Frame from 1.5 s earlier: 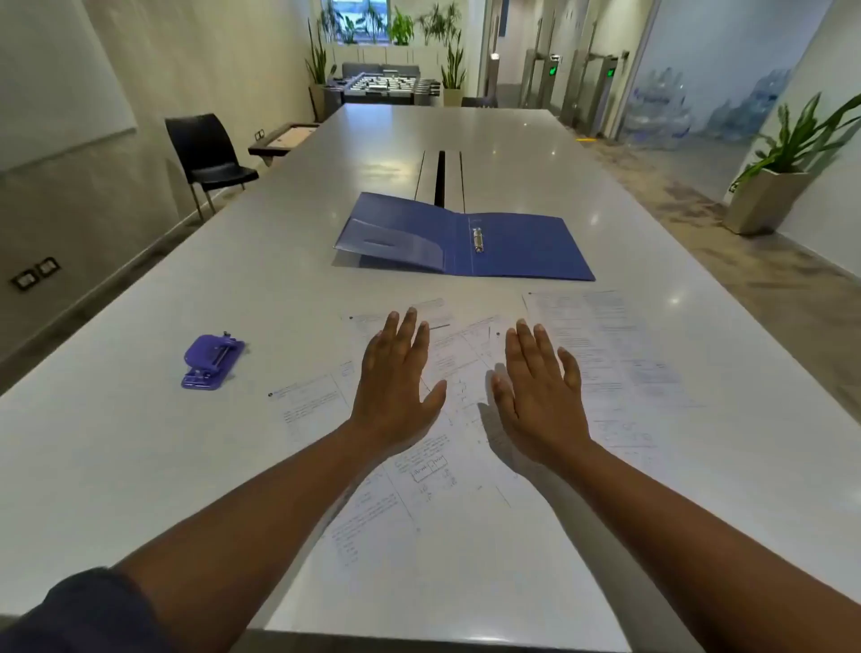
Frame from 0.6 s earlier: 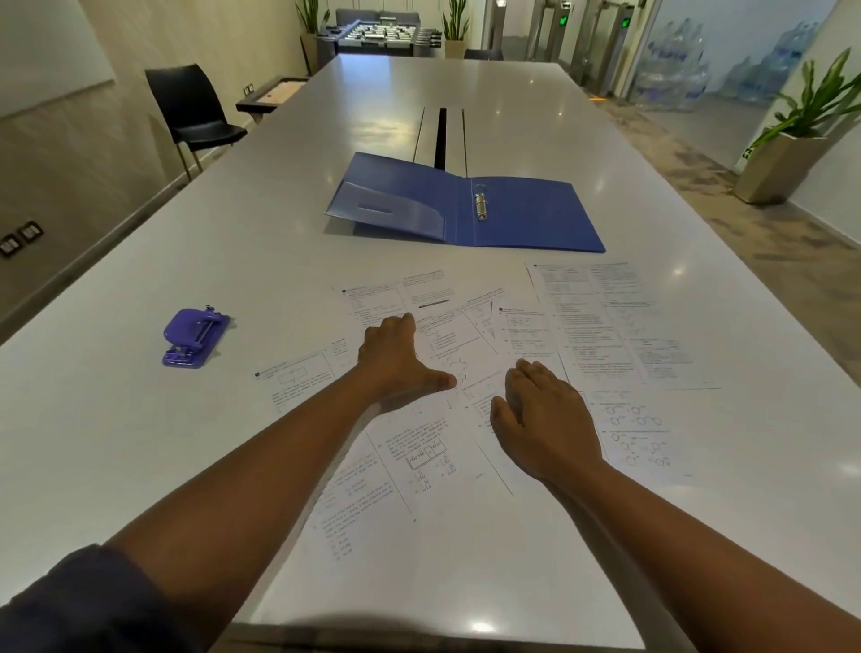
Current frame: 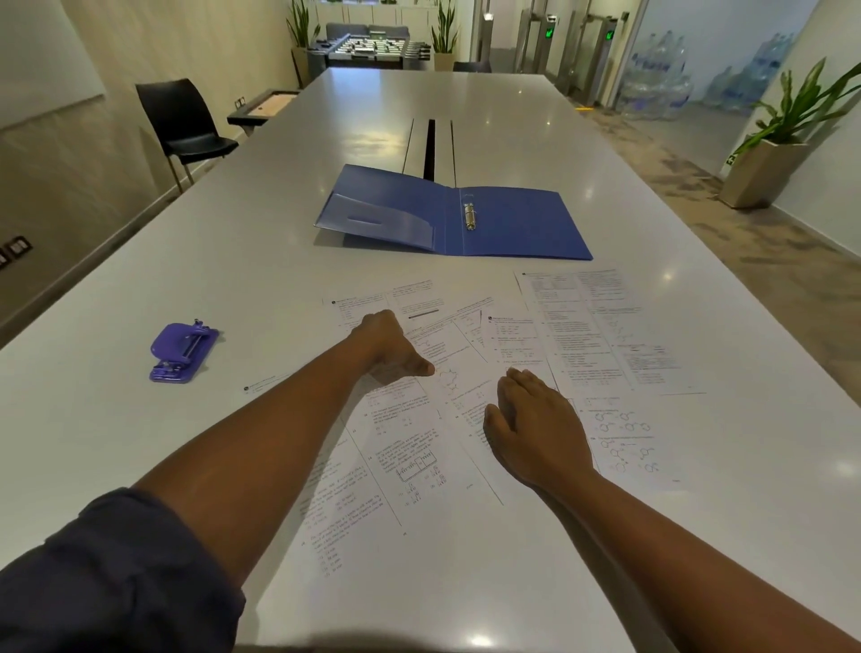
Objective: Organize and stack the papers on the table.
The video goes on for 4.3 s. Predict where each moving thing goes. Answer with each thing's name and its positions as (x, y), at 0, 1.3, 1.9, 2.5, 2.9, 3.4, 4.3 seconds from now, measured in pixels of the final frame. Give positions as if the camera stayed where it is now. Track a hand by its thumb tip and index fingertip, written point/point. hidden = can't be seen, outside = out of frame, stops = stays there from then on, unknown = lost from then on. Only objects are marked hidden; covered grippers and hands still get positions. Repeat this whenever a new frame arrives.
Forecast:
printed paper sheet: (583, 408) (583, 408) (583, 408) (542, 400) (502, 402) (474, 372) (469, 278)
left hand: (433, 372)/(397, 337) (420, 334)/(424, 329) (416, 324)/(418, 343) (412, 319)/(416, 343) (426, 298)/(443, 307) (409, 263)/(416, 283) (363, 169)/(390, 189)
right hand: (494, 407)/(510, 419) (499, 404)/(513, 411) (468, 328)/(470, 319) (473, 325)/(473, 340) (433, 305)/(433, 278) (458, 284)/(466, 248) (522, 278)/(515, 263)

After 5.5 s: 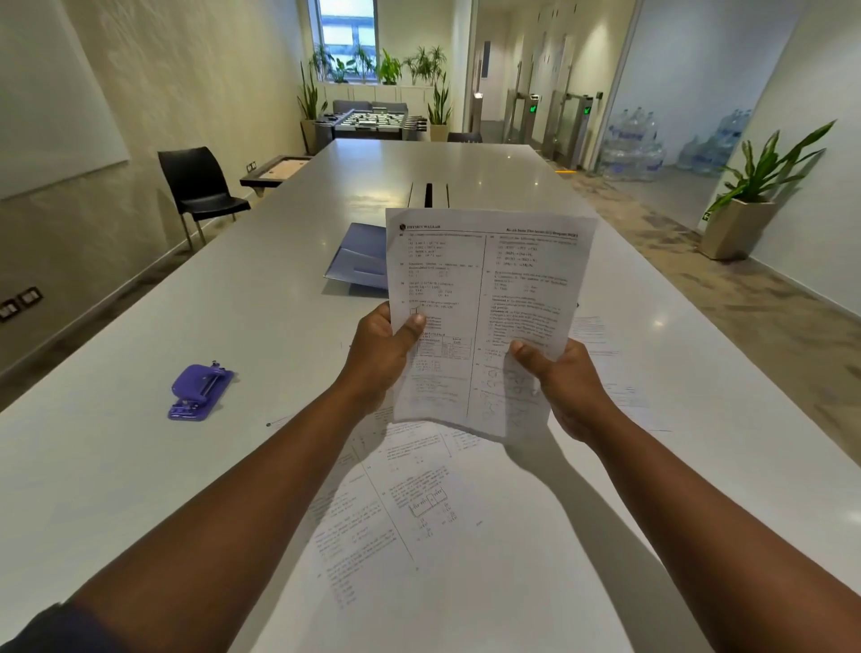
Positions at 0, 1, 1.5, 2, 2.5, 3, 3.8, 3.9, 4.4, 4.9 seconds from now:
printed paper sheet: (479, 323) (480, 368) (469, 404) (456, 407) (459, 410) (459, 399) (443, 355) (441, 353) (442, 355) (446, 325)
printed paper sheet: (390, 326) (390, 326) (390, 326) (363, 383) (367, 355) (367, 344) (337, 350) (331, 364) (328, 386) hidden
left hand: (422, 313)/(422, 310) (426, 351)/(428, 347) (388, 391)/(367, 373) (379, 382)/(353, 357) (350, 344)/(351, 343) (350, 308)/(355, 322) (359, 271)/(384, 274) (357, 266)/(382, 269) (366, 247)/(377, 261) (360, 225)/(376, 232)
right hand: (514, 342)/(509, 334) (527, 343)/(522, 345) (513, 381)/(508, 392) (493, 383)/(491, 397) (491, 382)/(491, 395) (496, 381)/(489, 382) (485, 344)/(476, 334) (483, 343)/(475, 334) (487, 335)/(480, 332) (496, 330)/(510, 299)

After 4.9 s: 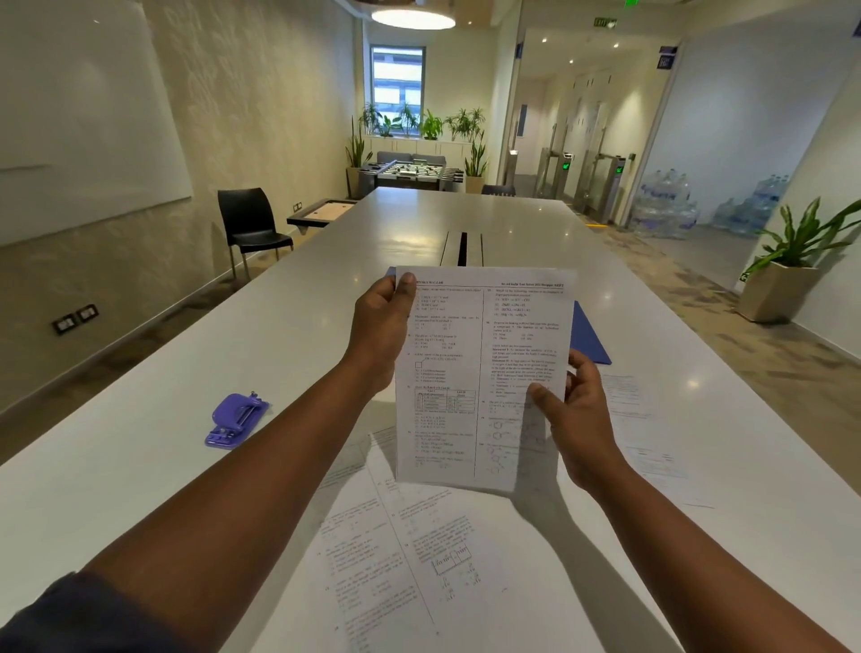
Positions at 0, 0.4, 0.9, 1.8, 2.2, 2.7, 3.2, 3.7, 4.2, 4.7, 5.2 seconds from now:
printed paper sheet: (482, 377) (490, 361) (490, 361) (501, 367) (501, 376) (557, 436) (627, 458) (611, 469) (598, 474) (600, 440) (632, 386)
printed paper sheet: (632, 434) (632, 434) (632, 434) (632, 434) (632, 434) (632, 434) (632, 434) (566, 387) (568, 386) (555, 337) (545, 367)
left hand: (407, 276)/(421, 283) (413, 262)/(432, 272) (419, 265)/(436, 276) (445, 341)/(450, 336) (448, 355)/(454, 351) (507, 416)/(515, 417) (579, 451)/(587, 426) (586, 435)/(538, 410) (536, 415)/(540, 410) (513, 298)/(523, 297) (484, 299)/(486, 292)
right hand: (532, 385)/(547, 356) (541, 380)/(546, 362) (533, 394)/(527, 383) (529, 409)/(529, 387) (537, 391)/(536, 385) (599, 440)/(594, 438) (670, 468)/(662, 465) (659, 470)/(659, 486) (653, 474)/(652, 492) (658, 452)/(645, 457) (594, 409)/(591, 408)

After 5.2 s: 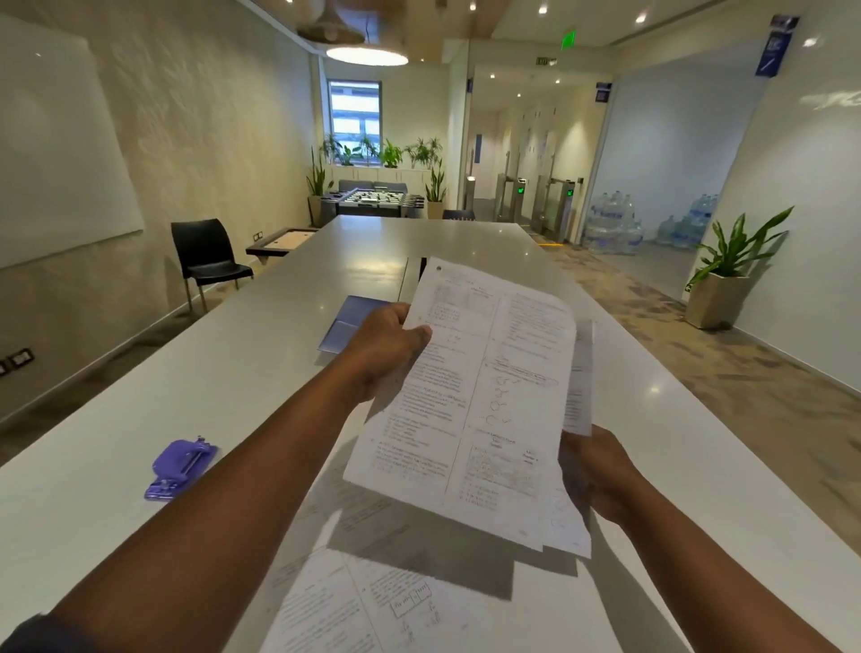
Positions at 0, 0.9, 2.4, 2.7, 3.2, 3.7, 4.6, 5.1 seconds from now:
printed paper sheet: (579, 404) (575, 531) hidden hidden hidden hidden hidden hidden
printed paper sheet: (475, 400) (480, 460) (528, 447) (528, 441) (508, 439) (440, 493) (372, 511) (384, 510)
printed paper sheet: (352, 586) (352, 586) (352, 586) (352, 586) (352, 586) (352, 586) (321, 568) (326, 566)
left hand: (430, 329)/(433, 322) (437, 384)/(437, 387) (458, 390)/(460, 386) (466, 399)/(464, 393) (461, 403)/(464, 398) (360, 497)/(352, 457) (297, 516)/(276, 477) (311, 464)/(312, 466)
right hand: (544, 430)/(543, 428) (534, 429)/(518, 425) (551, 445)/(546, 424) (546, 444)/(547, 421) (543, 413)/(538, 413) (482, 451)/(486, 447) (446, 478)/(446, 473) (455, 486)/(455, 480)

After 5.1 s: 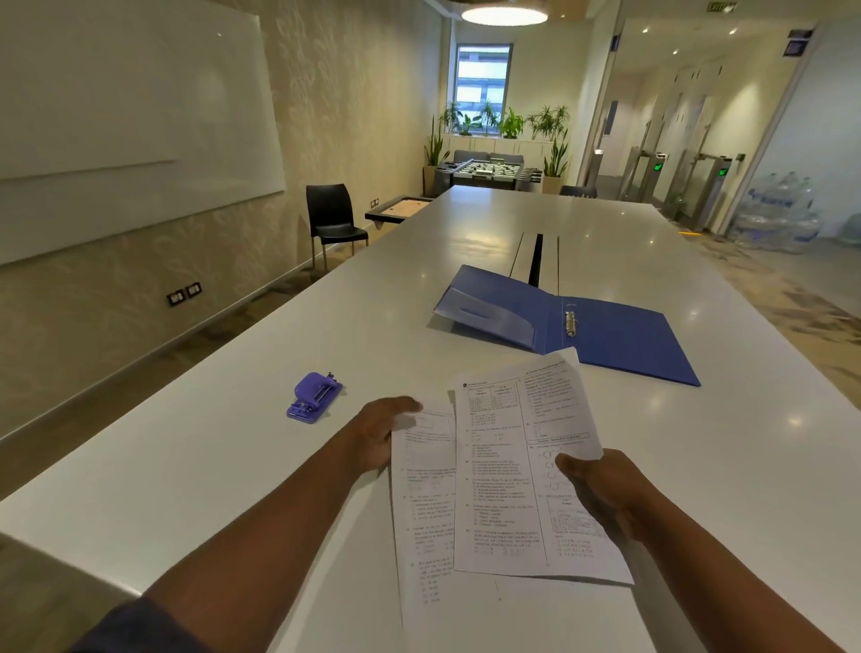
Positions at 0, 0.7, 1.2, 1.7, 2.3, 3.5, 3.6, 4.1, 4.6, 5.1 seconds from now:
printed paper sheet: (531, 467) (544, 459) (596, 456) (628, 397) hidden hidden hidden hidden hidden hidden
printed paper sheet: (430, 509) (452, 404) (495, 362) (532, 436) (570, 429) (603, 392) (603, 387) (604, 390) stops
left hand: (425, 415)/(423, 417) (446, 355)/(454, 345) (460, 285)/(473, 266) (483, 367)/(477, 361) (515, 361)/(505, 353) (534, 379)/(525, 375) (532, 377)/(524, 372) (531, 393)/(528, 386) (530, 378)/(529, 369) (533, 381)/(527, 371)
right hand: (564, 468)/(563, 463) (575, 459)/(574, 450) (604, 450)/(608, 447) (585, 440)/(582, 447) (623, 418)/(607, 416) (615, 443)/(615, 417) (616, 443)/(615, 416) (613, 446)/(616, 419) (628, 430)/(628, 410) (621, 432)/(620, 406)

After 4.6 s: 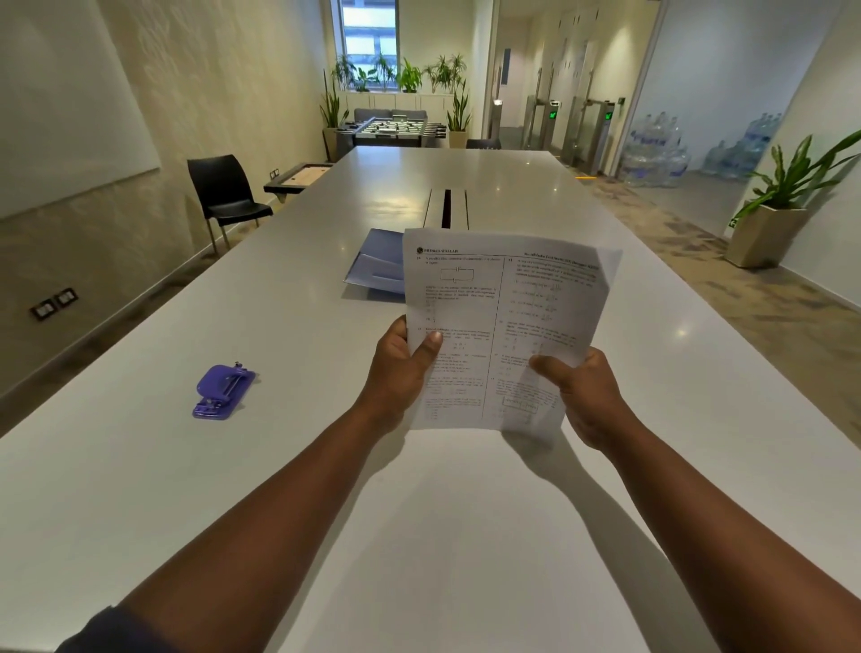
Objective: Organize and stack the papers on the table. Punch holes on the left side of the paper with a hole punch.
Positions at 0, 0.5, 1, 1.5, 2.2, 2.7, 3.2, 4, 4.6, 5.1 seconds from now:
printed paper sheet: (498, 334) (497, 329) (497, 337) (484, 356) (415, 391) (320, 391) (332, 382) (544, 393) (528, 406) (524, 403)
purple hole punch: (223, 390) (223, 390) (223, 390) (223, 390) (223, 390) (223, 390) (243, 390) (442, 385) (442, 399) (443, 400)
left hand: (438, 332)/(436, 323) (441, 334)/(435, 325) (441, 350)/(439, 341) (435, 351)/(434, 345) (336, 381)/(336, 382) (200, 378)/(193, 366) (235, 372)/(235, 374) (433, 369)/(439, 377) (439, 383)/(437, 386) (438, 378)/(440, 382)
right hand: (532, 364)/(529, 345) (526, 366)/(522, 343) (518, 381)/(520, 354) (517, 362)/(514, 352) (447, 397)/(442, 383) (348, 398)/(346, 385) (359, 386)/(359, 375) (578, 401)/(574, 388) (558, 411)/(552, 400) (551, 407)/(547, 397)

